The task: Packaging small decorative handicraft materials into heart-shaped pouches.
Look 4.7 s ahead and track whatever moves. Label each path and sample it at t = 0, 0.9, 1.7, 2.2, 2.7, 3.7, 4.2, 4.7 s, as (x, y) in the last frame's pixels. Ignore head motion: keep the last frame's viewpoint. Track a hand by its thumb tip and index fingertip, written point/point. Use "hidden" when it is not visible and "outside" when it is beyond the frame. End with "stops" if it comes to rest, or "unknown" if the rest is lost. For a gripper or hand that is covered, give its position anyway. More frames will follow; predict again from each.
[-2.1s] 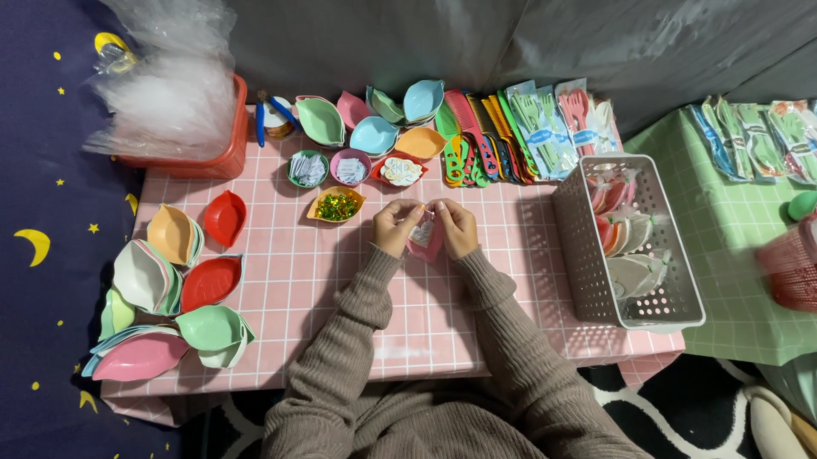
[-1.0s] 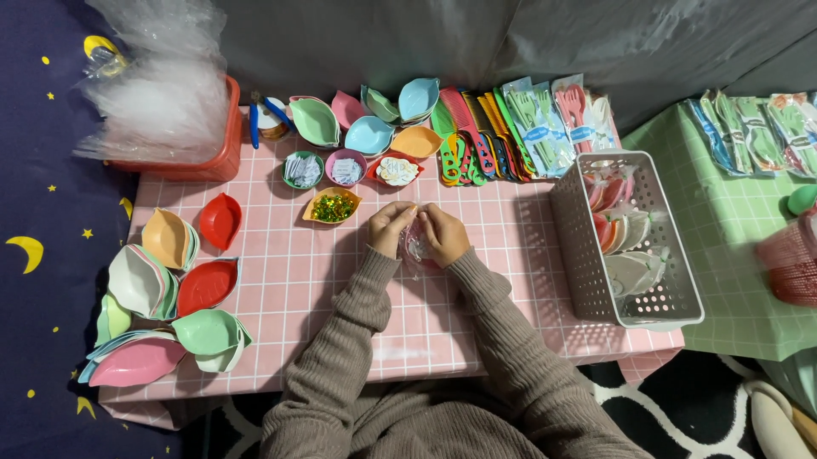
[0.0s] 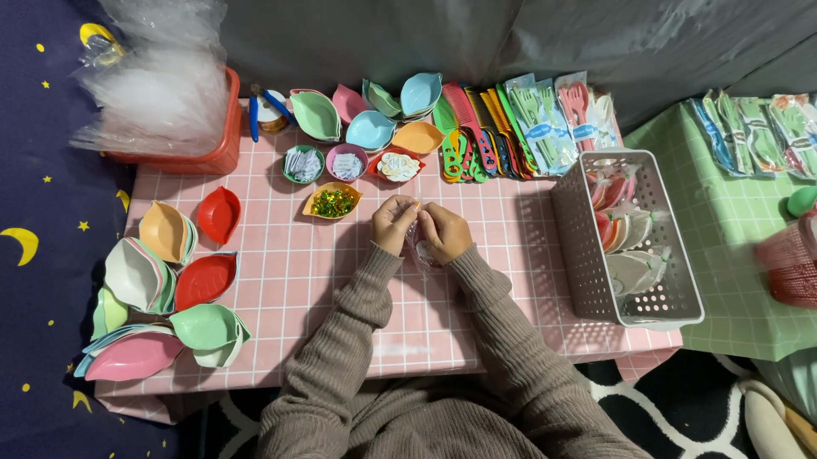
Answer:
left hand: (419, 205)/(418, 203) (423, 207)/(421, 206) (422, 214)/(422, 207) (415, 213)/(413, 207) (420, 212)/(419, 200) (425, 215)/(431, 216) (427, 228)/(432, 222) (414, 212)/(414, 204)

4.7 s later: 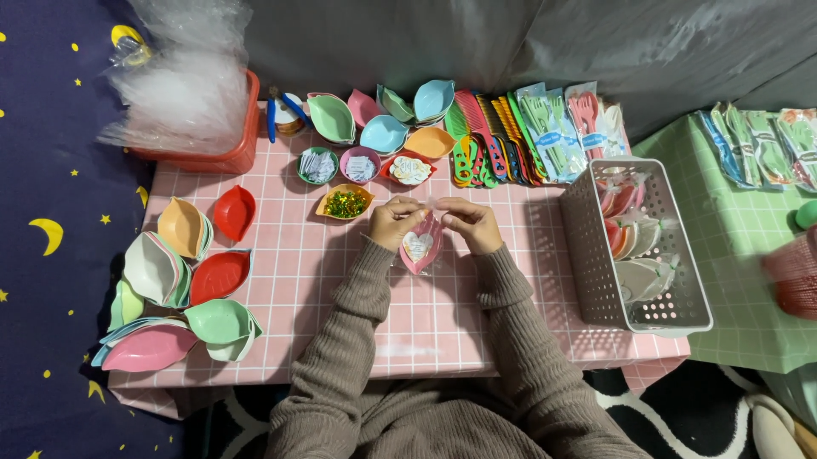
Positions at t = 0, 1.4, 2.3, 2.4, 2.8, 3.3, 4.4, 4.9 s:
pink leaf-shaped dish with heart tag in clear bag: (420, 242) (427, 241) (436, 238) (437, 238) (433, 236) (443, 241) (447, 232) (447, 232)
left hand: (425, 213)/(425, 205) (435, 214)/(437, 210) (432, 209)/(444, 202) (431, 210)/(444, 200) (423, 204)/(418, 176) (434, 212)/(440, 195) (335, 202)/(343, 201) (340, 204)/(341, 202)
right hand: (438, 218)/(436, 204) (432, 216)/(435, 202) (440, 209)/(436, 209) (440, 207)/(435, 207) (448, 205)/(444, 204) (453, 203)/(448, 207) (460, 197)/(458, 196) (458, 197)/(457, 198)

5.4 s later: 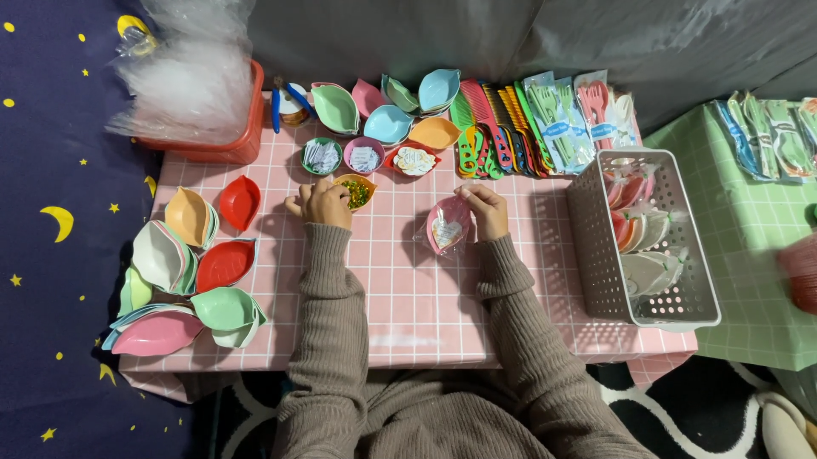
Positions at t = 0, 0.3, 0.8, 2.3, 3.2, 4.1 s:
pink leaf-shaped dish with heart tag in clear bag: (448, 226) (447, 226) (447, 227) (426, 237) (426, 241) (426, 252)
gold twist tie: hidden hidden (340, 194) (420, 202) (421, 212) (421, 222)
left hand: (345, 198)/(344, 195) (346, 198)/(346, 194) (343, 192)/(346, 187) (421, 209)/(422, 195) (428, 218)/(422, 194) (430, 225)/(426, 217)
right hand: (461, 189)/(460, 190) (460, 190)/(458, 191) (460, 190)/(457, 191) (426, 208)/(426, 201) (425, 214)/(427, 206) (425, 226)/(437, 198)

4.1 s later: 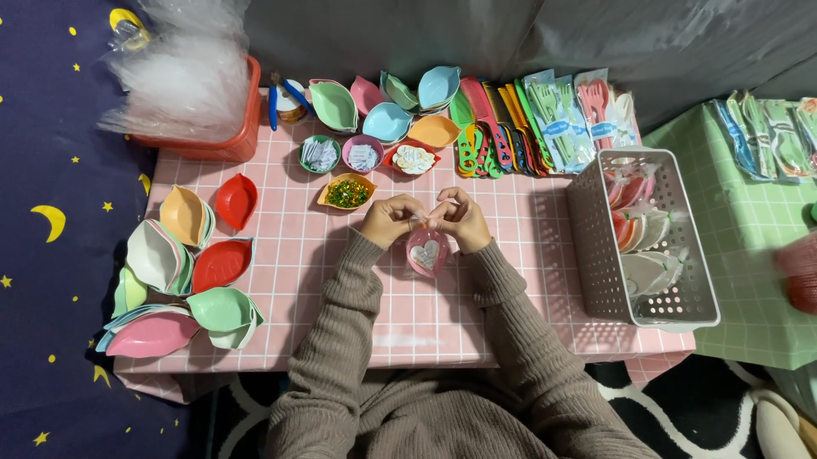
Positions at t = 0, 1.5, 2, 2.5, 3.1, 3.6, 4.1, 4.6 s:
left hand: (431, 224)/(427, 216) (419, 204)/(416, 205) (423, 206)/(419, 206) (424, 206)/(418, 203) (423, 203)/(418, 199) (426, 206)/(421, 201) (425, 209)/(422, 204) (425, 213)/(424, 214)
right hand: (425, 225)/(438, 196) (426, 219)/(427, 211) (425, 209)/(428, 205) (424, 212)/(427, 205) (426, 212)/(425, 206) (422, 210)/(423, 206) (422, 212)/(423, 210) (421, 216)/(423, 213)

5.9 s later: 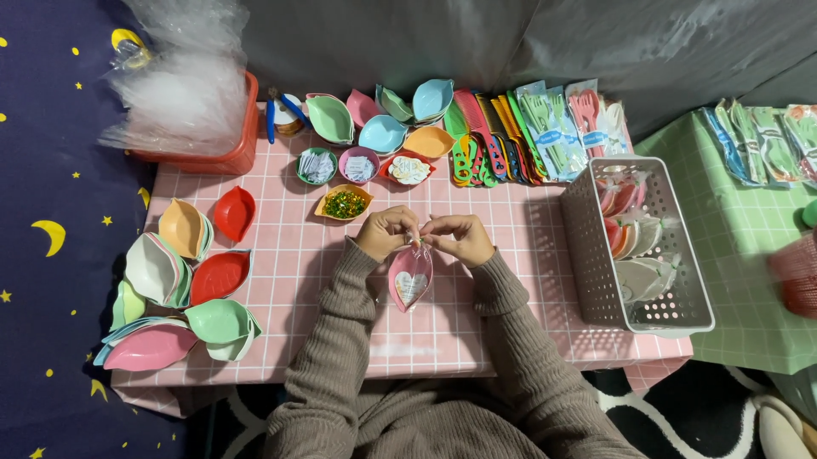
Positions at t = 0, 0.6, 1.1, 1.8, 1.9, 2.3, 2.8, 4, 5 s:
pink leaf-shaped dish with heart tag in clear bag: (410, 277) (410, 275) (412, 266) (413, 266) (414, 267) (410, 268) (408, 270) (419, 251) (421, 253)
gold twist tie: (417, 242) (417, 238) (415, 231) (418, 231) (417, 231) (414, 233) (415, 234) (414, 215) (412, 216)
left hand: (424, 239)/(420, 239) (427, 238)/(421, 239) (418, 227)/(415, 229) (421, 228)/(422, 222) (422, 228)/(422, 223) (422, 230)/(421, 229) (422, 232)/(419, 231) (416, 213)/(414, 205) (413, 207)/(411, 210)
right hand: (420, 241)/(419, 232) (419, 237)/(420, 217) (420, 232)/(424, 207) (421, 233)/(426, 201) (423, 233)/(427, 202) (422, 236)/(424, 208) (420, 237)/(421, 224) (414, 234)/(416, 212) (419, 226)/(416, 216)

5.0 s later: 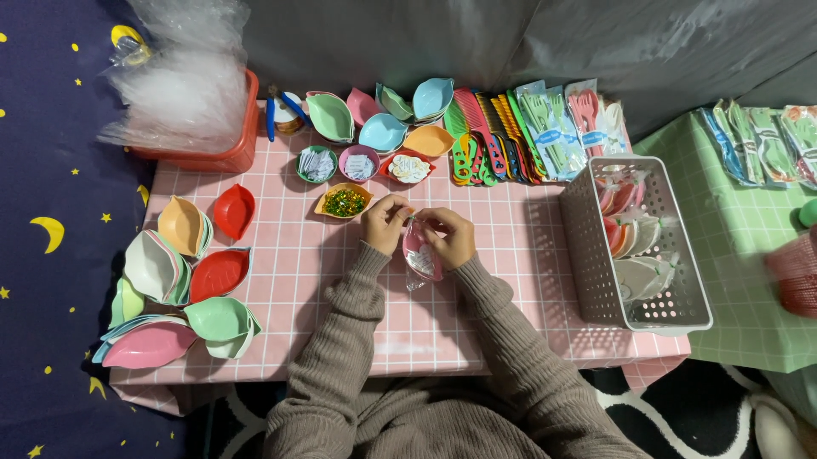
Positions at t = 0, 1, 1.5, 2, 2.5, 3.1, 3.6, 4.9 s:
pink leaf-shaped dish with heart tag in clear bag: (421, 251) (418, 258) (430, 251) (421, 252) (424, 259) (425, 257) (425, 258) (452, 232)
gold twist tie: (412, 214) (415, 221) (430, 220) (423, 217) (426, 221) (425, 220) (428, 219) (469, 207)
left hand: (413, 205)/(411, 208) (412, 203)/(415, 198) (431, 223)/(426, 212) (423, 224)/(428, 214) (429, 228)/(431, 224) (429, 227)/(432, 224) (429, 225)/(431, 216) (406, 202)/(413, 201)
right hand: (419, 224)/(416, 214) (419, 219)/(419, 219) (434, 214)/(432, 214) (430, 210)/(432, 200) (429, 213)/(432, 213) (429, 212)/(431, 215) (436, 211)/(437, 194) (467, 217)/(476, 198)

